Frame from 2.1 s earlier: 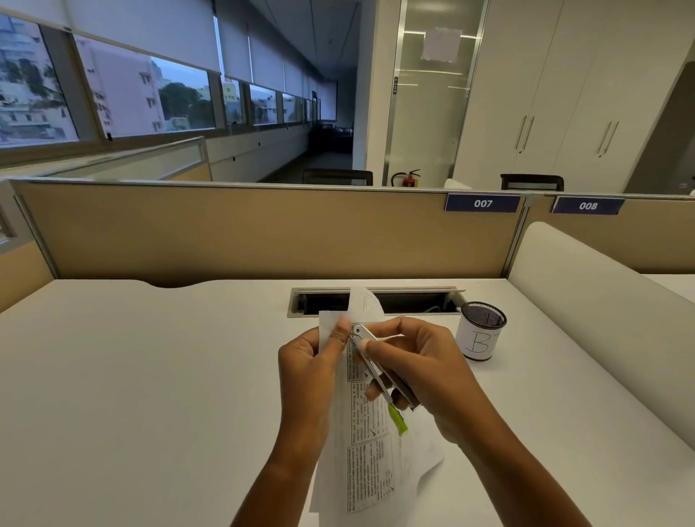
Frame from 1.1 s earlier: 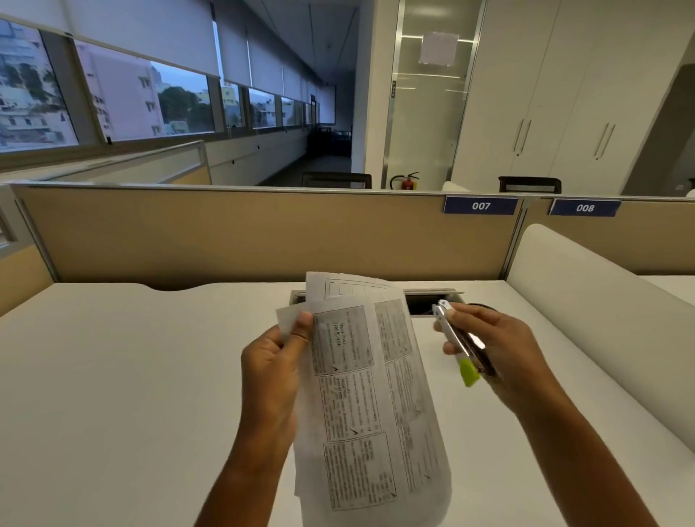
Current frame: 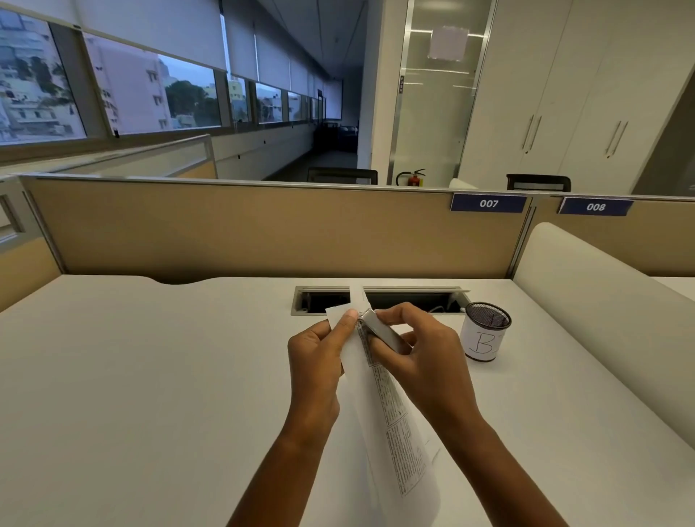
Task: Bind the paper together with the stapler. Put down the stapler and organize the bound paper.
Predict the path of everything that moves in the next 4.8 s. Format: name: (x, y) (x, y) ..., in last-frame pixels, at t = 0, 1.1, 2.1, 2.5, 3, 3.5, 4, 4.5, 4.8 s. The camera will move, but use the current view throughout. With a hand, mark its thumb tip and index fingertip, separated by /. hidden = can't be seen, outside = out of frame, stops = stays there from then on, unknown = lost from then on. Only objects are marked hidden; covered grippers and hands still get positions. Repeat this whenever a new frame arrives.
stack of printed paper sheets: (389, 418) (393, 425) (390, 409) (409, 363) (396, 366) (369, 387) (362, 380) (363, 380) (373, 383)
silver stapler with green tips: (386, 335) (374, 363) (395, 349) (426, 302) (443, 265) (481, 369) (479, 418) (491, 411) (491, 411)
left hand: (351, 308)/(359, 327) (350, 324)/(347, 336) (349, 295)/(352, 300) (349, 267)/(336, 253) (358, 291)/(356, 287) (321, 296)/(324, 305) (323, 295)/(326, 302) (340, 299)/(340, 302) (356, 298)/(349, 300)
right hand: (361, 333)/(370, 309) (358, 388)/(359, 353) (336, 382)/(363, 301) (403, 320)/(392, 289) (426, 281)/(415, 256) (476, 358)/(476, 380) (464, 402)/(459, 397) (385, 302)/(381, 305) (355, 291)/(350, 295)

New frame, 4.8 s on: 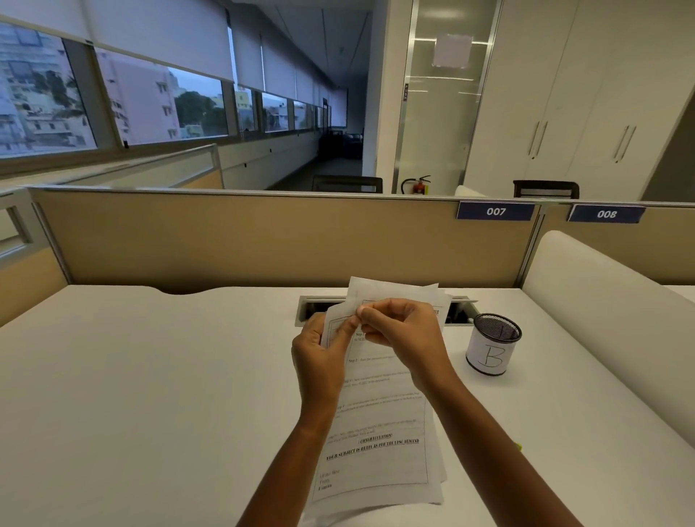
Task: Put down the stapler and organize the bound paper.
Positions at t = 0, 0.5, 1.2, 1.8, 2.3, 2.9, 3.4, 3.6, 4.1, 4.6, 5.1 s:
stack of printed paper sheets: (378, 404) (380, 403) (374, 397) (377, 403) (375, 405) (378, 423) (380, 407) (364, 412) (370, 411) (373, 390) (379, 357)
left hand: (359, 315)/(352, 316) (365, 323)/(362, 311) (357, 323)/(349, 315) (372, 331)/(362, 318) (369, 326)/(353, 317) (356, 311)/(358, 317) (321, 318)/(319, 328) (315, 327)/(309, 334) (319, 342)/(314, 345) (328, 326)/(331, 326) (334, 314)/(327, 306)
right hand: (358, 306)/(354, 310) (359, 311)/(360, 327) (358, 310)/(357, 317) (360, 312)/(368, 332) (363, 310)/(361, 319) (359, 310)/(364, 320) (424, 345)/(421, 348) (464, 354)/(459, 357) (512, 329)/(505, 335) (439, 351)/(447, 340) (426, 356)/(423, 348)

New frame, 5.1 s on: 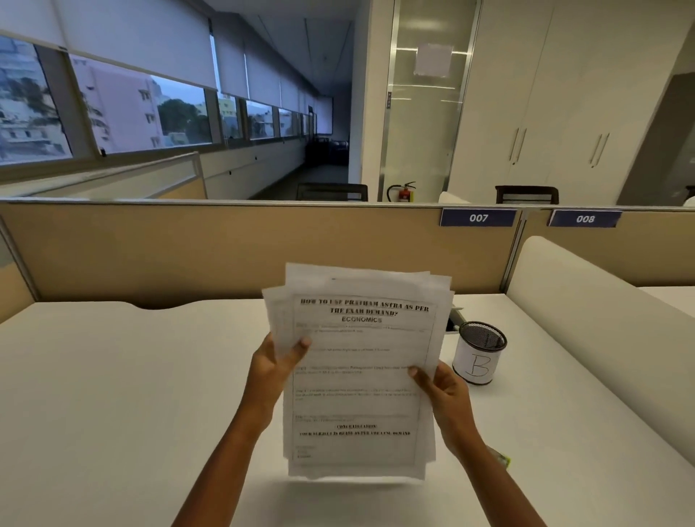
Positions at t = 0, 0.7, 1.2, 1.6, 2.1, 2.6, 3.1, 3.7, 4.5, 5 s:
stack of printed paper sheets: (361, 375) (359, 387) (348, 391) (343, 394) (336, 395) (335, 390) (336, 403) (321, 411) (319, 415) (328, 399)
silver stapler with green tips: (495, 456) (495, 456) (472, 445) (470, 452) (437, 419) (437, 379) (409, 305) (392, 307) (389, 310) (445, 360)
left hand: (312, 332)/(305, 323) (317, 367)/(312, 360) (310, 351)/(313, 349) (304, 349)/(306, 347) (302, 346)/(305, 345) (307, 336)/(308, 335) (329, 340)/(334, 336) (335, 340)/(334, 339) (339, 343)/(339, 343) (309, 331)/(308, 330)
right hand: (411, 370)/(407, 363) (403, 392)/(399, 385) (456, 437)/(464, 426) (456, 434)/(462, 449) (438, 412)/(432, 415) (442, 378)/(416, 368) (394, 324)/(388, 294) (377, 313)/(364, 286) (380, 308)/(376, 289) (431, 367)/(443, 365)

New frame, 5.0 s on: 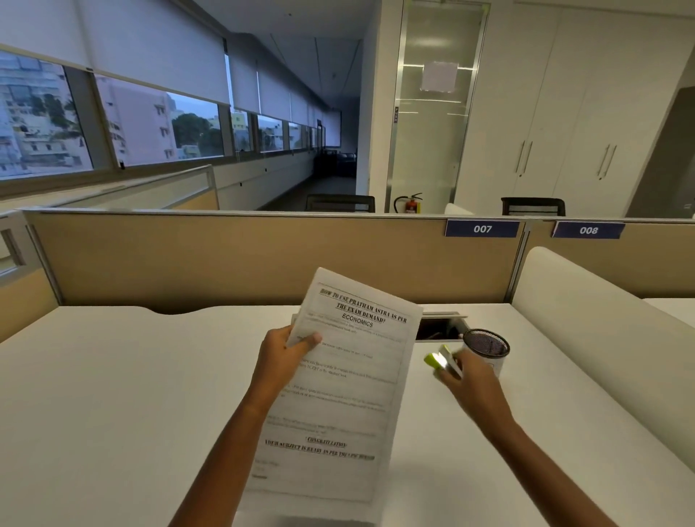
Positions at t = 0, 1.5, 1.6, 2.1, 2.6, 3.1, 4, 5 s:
stack of printed paper sheets: (337, 397) (349, 392) (350, 392) (292, 378) (247, 353) (242, 353) stops
silver stapler with green tips: (447, 363) (481, 467) (481, 467) (481, 467) hidden hidden hidden (455, 445)
left hand: (319, 333)/(319, 332) (292, 372)/(294, 368) (288, 405)/(297, 405) (235, 396)/(241, 396) (195, 360)/(198, 358) (198, 363)/(199, 363) (230, 358)/(222, 371) (278, 409)/(267, 432)
right hand: (434, 370)/(446, 368) (411, 418)/(404, 415) (407, 417)/(401, 413) (340, 391)/(339, 389) (283, 368)/(289, 364) (277, 365)/(283, 356) (304, 370)/(305, 361) (442, 445)/(445, 424)

